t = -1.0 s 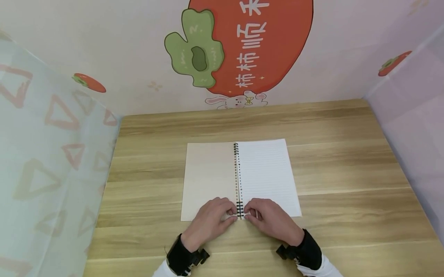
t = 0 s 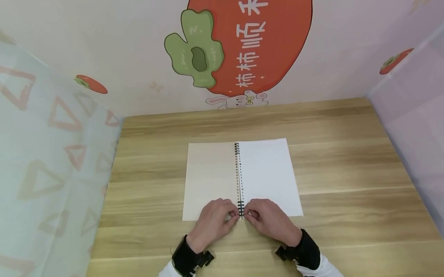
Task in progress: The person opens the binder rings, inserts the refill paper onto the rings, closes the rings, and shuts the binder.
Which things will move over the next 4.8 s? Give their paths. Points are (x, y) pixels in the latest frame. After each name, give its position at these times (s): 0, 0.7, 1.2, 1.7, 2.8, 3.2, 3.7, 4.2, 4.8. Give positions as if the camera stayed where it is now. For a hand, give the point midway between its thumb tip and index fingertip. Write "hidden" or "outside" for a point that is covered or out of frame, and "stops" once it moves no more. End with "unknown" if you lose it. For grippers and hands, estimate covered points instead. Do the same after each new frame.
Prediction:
left hand: (235, 219) (235, 219) (225, 203) (211, 184) (184, 169) (182, 172) (183, 171) (185, 167) (205, 165)
right hand: (242, 218) (242, 218) (243, 208) (236, 195) (219, 196) (219, 196) (217, 193) (217, 190) (219, 174)

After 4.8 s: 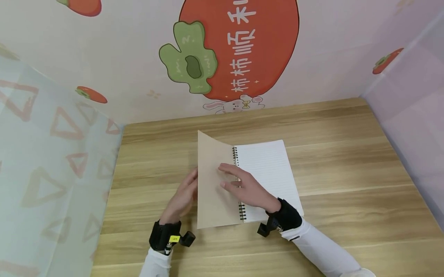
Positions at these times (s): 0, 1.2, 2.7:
ring binder notebook with tan cover: (246, 182) (256, 181) (258, 180)
left hand: (202, 169) (230, 172) (221, 170)
right hand: (217, 177) (229, 167) (276, 163)

